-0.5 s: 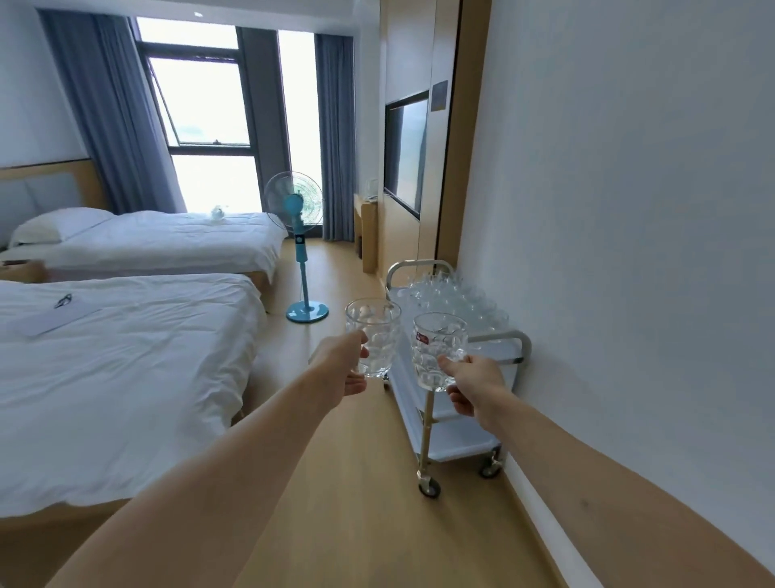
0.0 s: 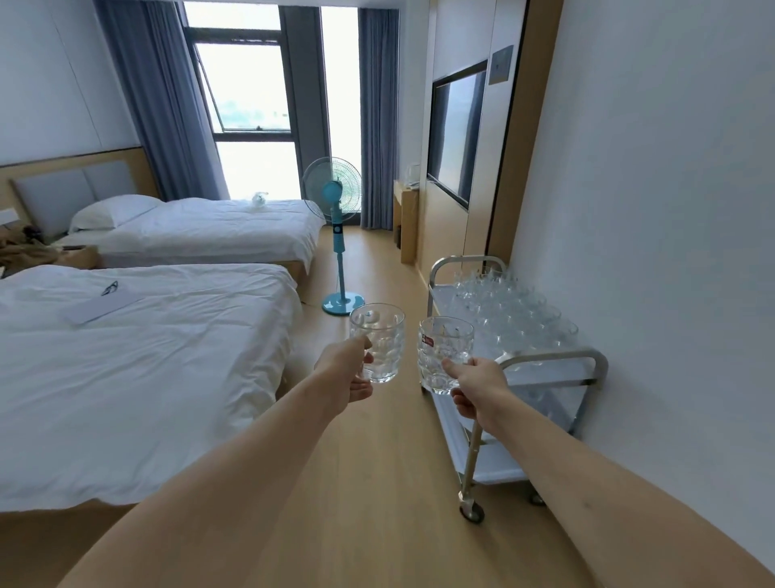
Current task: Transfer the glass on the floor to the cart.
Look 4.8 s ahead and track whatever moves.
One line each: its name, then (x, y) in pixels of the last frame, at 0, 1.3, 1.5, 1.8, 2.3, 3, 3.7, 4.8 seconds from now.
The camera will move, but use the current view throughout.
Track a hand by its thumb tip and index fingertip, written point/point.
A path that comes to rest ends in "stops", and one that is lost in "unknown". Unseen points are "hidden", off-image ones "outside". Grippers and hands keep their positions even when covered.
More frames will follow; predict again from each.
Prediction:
clear glass mug: (378, 343) (380, 275) (390, 272) (402, 272) (417, 266) (433, 270) (442, 277) (443, 278)
clear glass mug with red label: (446, 355) (413, 279) (420, 279) (430, 278) (434, 276) (447, 283) (453, 292) (454, 294)
left hand: (368, 345)/(373, 363) (376, 274)/(377, 284) (387, 271)/(387, 280) (399, 272)/(399, 280) (414, 268)/(413, 274) (431, 274)/(429, 278) (440, 283)/(441, 288) (444, 281)/(438, 289)
right hand: (440, 358)/(453, 374) (410, 284)/(415, 288) (417, 282)/(423, 287) (424, 282)/(431, 287) (430, 282)/(434, 283) (439, 291)/(438, 292) (445, 298)/(444, 301) (445, 295)/(456, 301)

